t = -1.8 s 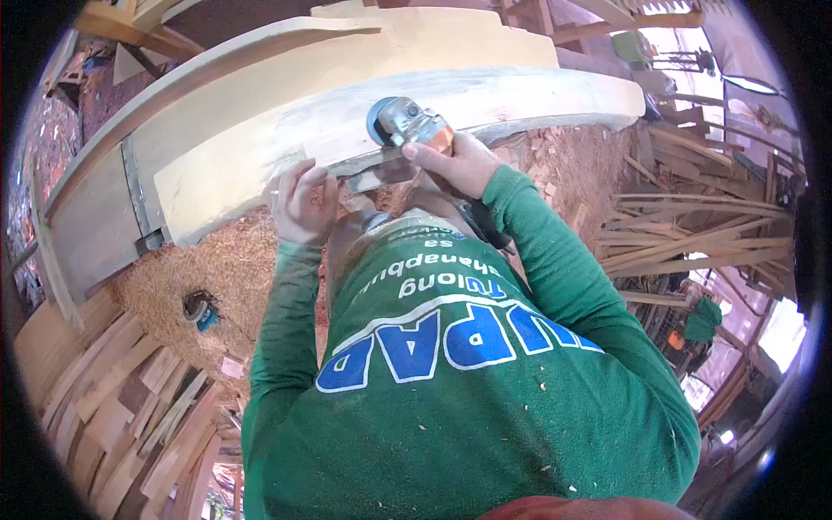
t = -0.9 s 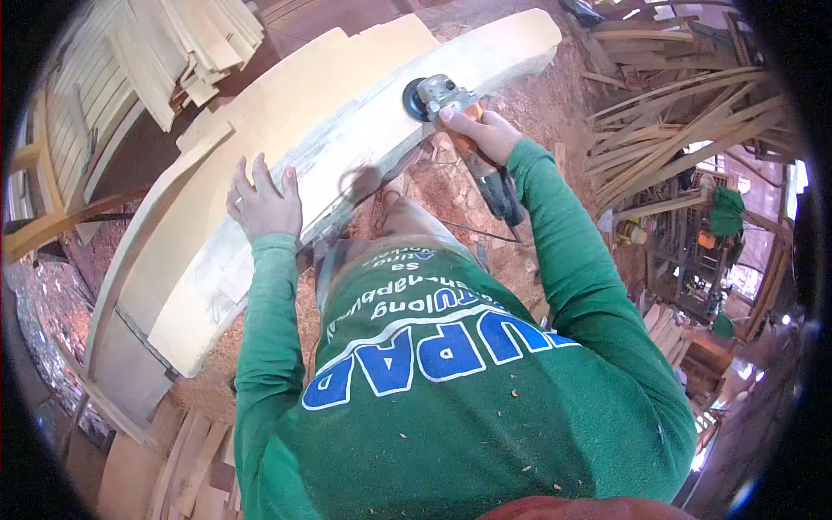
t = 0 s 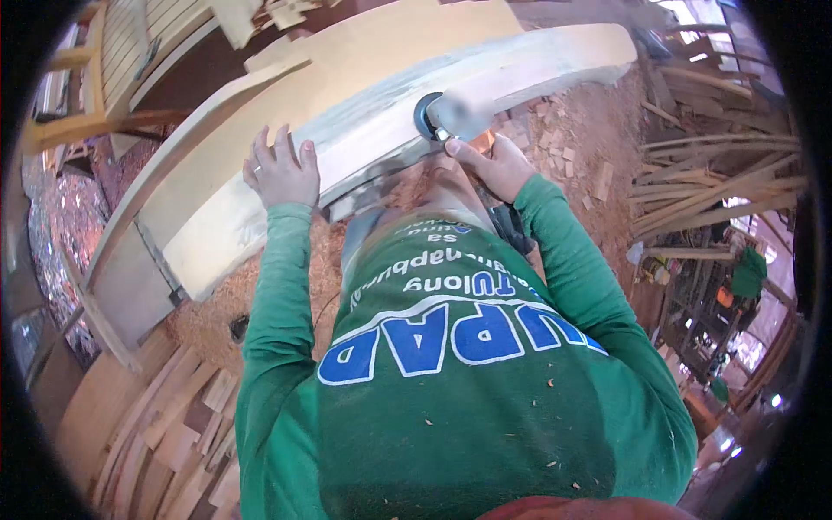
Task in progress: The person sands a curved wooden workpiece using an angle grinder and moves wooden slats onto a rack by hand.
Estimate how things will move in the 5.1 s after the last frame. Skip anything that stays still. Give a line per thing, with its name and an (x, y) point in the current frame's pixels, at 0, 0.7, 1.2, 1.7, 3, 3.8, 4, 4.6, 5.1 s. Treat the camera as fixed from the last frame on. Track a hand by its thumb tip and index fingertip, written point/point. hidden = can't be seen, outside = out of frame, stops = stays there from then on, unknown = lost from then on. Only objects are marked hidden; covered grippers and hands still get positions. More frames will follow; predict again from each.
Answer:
orange and grey angle grinder: (477, 151) (293, 226) (454, 158) (591, 102) (417, 146) (622, 137) (633, 120) (621, 72) (614, 81)
pale thin wooden slat: (403, 130) (326, 177) (391, 147) (452, 100) (421, 113) outside outside stops
left hand: (307, 145)/(282, 127) (223, 265)/(201, 263) (320, 205)/(310, 195) (346, 151)/(333, 149) (316, 210)/(293, 184) outside outside outside outside
right hand: (450, 148)/(456, 150) (268, 259)/(296, 229) (419, 161)/(440, 159) (584, 76)/(571, 95) (380, 162)/(394, 156) (615, 129)/(613, 130) (625, 113)/(624, 108) (608, 68)/(608, 62) (601, 84)/(600, 75)

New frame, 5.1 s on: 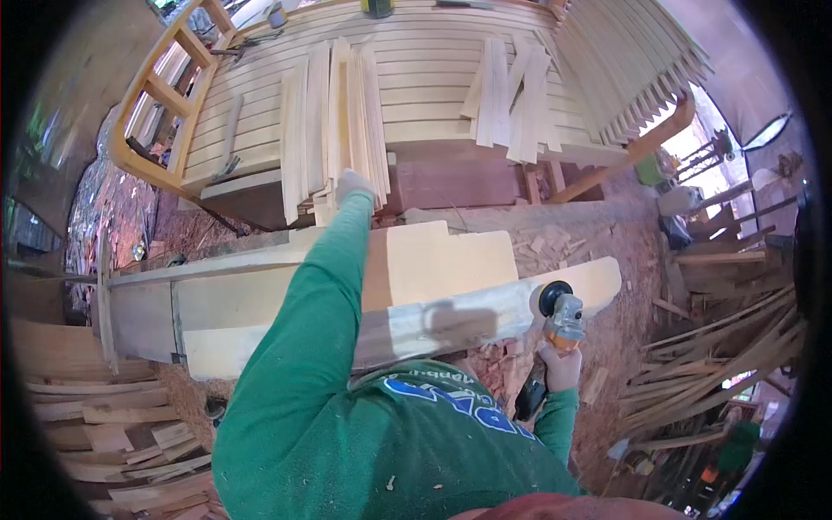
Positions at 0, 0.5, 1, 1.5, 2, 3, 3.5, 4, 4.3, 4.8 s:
orange and grey angle grinder: (559, 341) (563, 364) (511, 391) (388, 376) (472, 357) (319, 376) (275, 375) (344, 380) (404, 376) (509, 353)
orange-streaked wooden slat: (341, 114) (407, 199) (408, 322) (419, 306) (415, 303) (415, 303) (415, 303) (398, 319) (396, 331) (400, 332)
left hand: (361, 177)/(352, 178) (349, 300)/(332, 274) (300, 383)/(297, 353) (303, 360)/(279, 338) (304, 359)/(278, 336) (248, 373)/(227, 357) (244, 383)/(222, 367) (291, 347)/(275, 320) (302, 331)/(288, 307) (297, 331)/(289, 311)
right hand: (542, 345)/(549, 332) (546, 363)/(553, 349) (492, 394)/(497, 383) (364, 383)/(379, 379) (455, 353)/(457, 350) (295, 382)/(323, 378) (252, 384)/(279, 373) (322, 381)/(341, 378) (380, 372)/(396, 370) (495, 341)/(499, 346)

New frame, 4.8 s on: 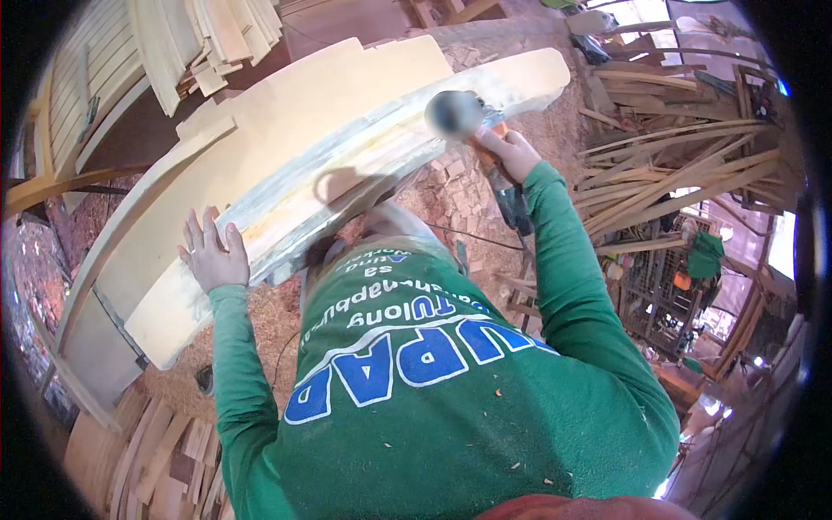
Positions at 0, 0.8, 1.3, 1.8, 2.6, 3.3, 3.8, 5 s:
orange and grey angle grinder: (491, 143) (364, 198) (236, 282) (262, 270) (483, 144) (431, 185) (285, 276) (317, 251)
orange-streaked wooden slat: (351, 162) (272, 230) (243, 264) (243, 264) (342, 183) (300, 225) (262, 270) (276, 241)
left hand: (229, 227)/(208, 209) (202, 254)/(181, 239) (181, 339)/(173, 326) (202, 279)/(195, 271) (240, 232)/(226, 248) (230, 259)/(222, 268) (200, 301)/(197, 297) (209, 294)/(202, 290)
right hand: (475, 130)/(473, 142) (337, 205)/(357, 205) (215, 311)/(242, 282) (235, 300)/(257, 274) (468, 127)/(465, 146) (410, 184)/(415, 182) (258, 299)/(285, 274) (292, 271)/(302, 248)

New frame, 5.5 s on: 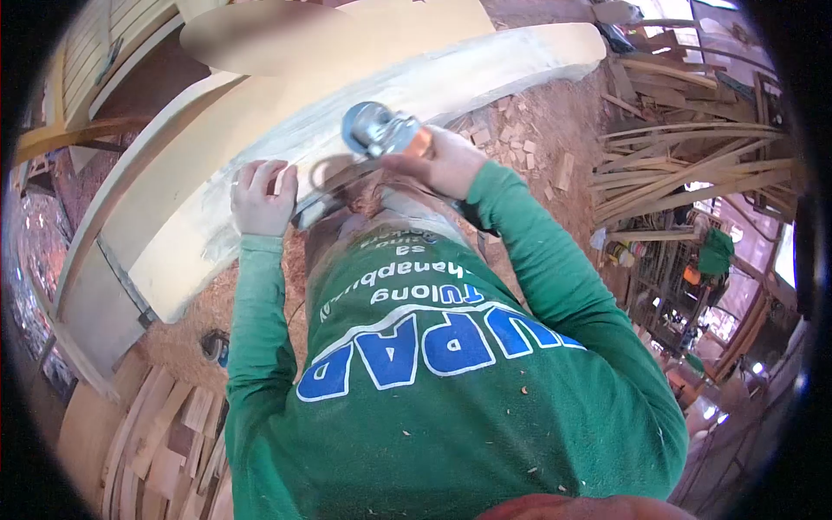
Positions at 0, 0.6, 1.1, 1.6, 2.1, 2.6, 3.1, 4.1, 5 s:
orange and grey angle grinder: (419, 148) (523, 102) (566, 94) (570, 99) (536, 112) (422, 165) (286, 231) (380, 165) (387, 167)
orange-streaked wooden slat: (397, 130) (425, 105) (433, 98) (430, 94) (411, 112) (331, 164) (331, 164) (330, 168) (341, 158)
left hand: (291, 173)/(283, 170) (339, 134)/(323, 136) (336, 132)/(320, 139) (335, 134)/(320, 139) (331, 133)/(318, 138) (258, 241)/(243, 218) (225, 292)/(206, 279) (250, 237)/(244, 233) (260, 219)/(236, 212)
right hand: (387, 165)/(398, 145) (508, 92)/(504, 105) (557, 77)/(544, 88) (561, 83)/(548, 96) (524, 95)/(516, 107) (389, 167)/(394, 159) (261, 270)/(285, 234) (349, 181)/(357, 162) (352, 176)/(372, 161)

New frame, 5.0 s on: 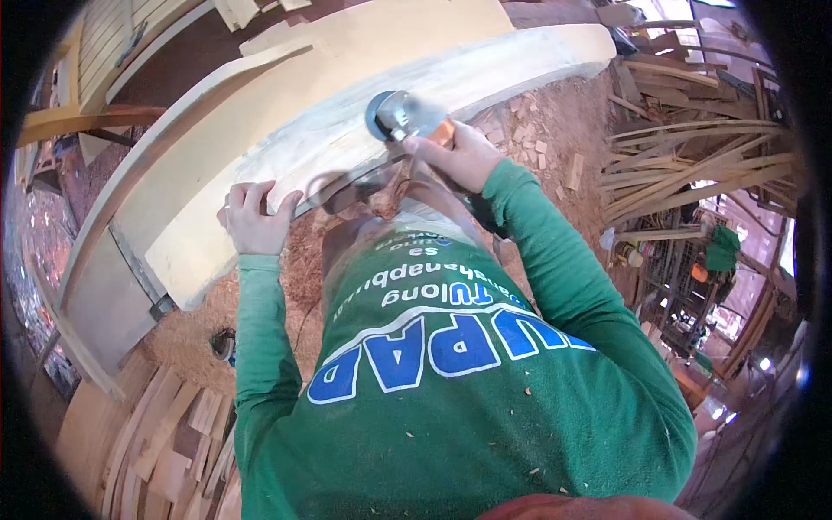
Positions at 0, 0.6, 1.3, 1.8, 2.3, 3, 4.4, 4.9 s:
orange and grey angle grinder: (438, 140) (526, 105) (587, 88) (531, 107) (388, 165) (418, 148) (550, 106) (431, 153)
orange-streaked wooden slat: (383, 136) (416, 108) (461, 85) (400, 125) (373, 146) (416, 125) (444, 94) (374, 141)
left hand: (298, 196)/(272, 188) (341, 131)/(314, 138) (330, 124)/(315, 133) (307, 164)/(297, 166) (258, 211)/(248, 209) (310, 194)/(297, 184) (360, 125)/(345, 129) (272, 196)/(267, 187)
right hand: (408, 145)/(419, 138) (509, 92)/(508, 110) (582, 67)/(569, 83) (517, 93)/(512, 107) (359, 185)/(378, 169) (388, 161)/(398, 148) (540, 92)/(530, 104) (403, 162)/(407, 149)

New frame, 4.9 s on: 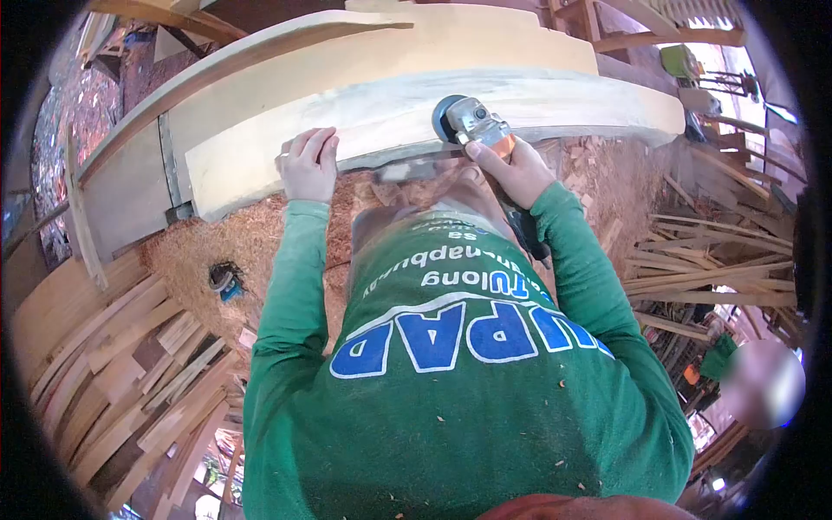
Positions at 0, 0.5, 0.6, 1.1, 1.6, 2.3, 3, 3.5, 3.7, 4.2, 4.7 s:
orange and grey angle grinder: (498, 152) (455, 161) (504, 161) (632, 200) (627, 182) (515, 138) (507, 117) (504, 136) (449, 139) (426, 132) (489, 131)
orange-streaked wooden slat: (449, 125) (473, 130) (477, 133) (533, 116) (539, 105) (473, 116) (447, 125) stops
left hand: (334, 139)/(332, 130) (344, 146)/(334, 129) (362, 157)/(344, 134) (447, 151)/(457, 125) (485, 118)/(476, 93) (361, 145)/(340, 131) (396, 479)/(425, 425) (480, 518)/(553, 475) (408, 510)/(434, 468) (232, 226)/(242, 209) (360, 130)/(352, 125)
right hand: (471, 149)/(476, 142) (428, 171)/(450, 158) (478, 163)/(483, 156) (633, 184)/(622, 185) (633, 174)/(616, 172) (490, 134)/(504, 138) (484, 128)/(479, 129) (477, 136)/(483, 134) (421, 156)/(444, 151) (394, 145)/(412, 143) (462, 133)/(475, 134)

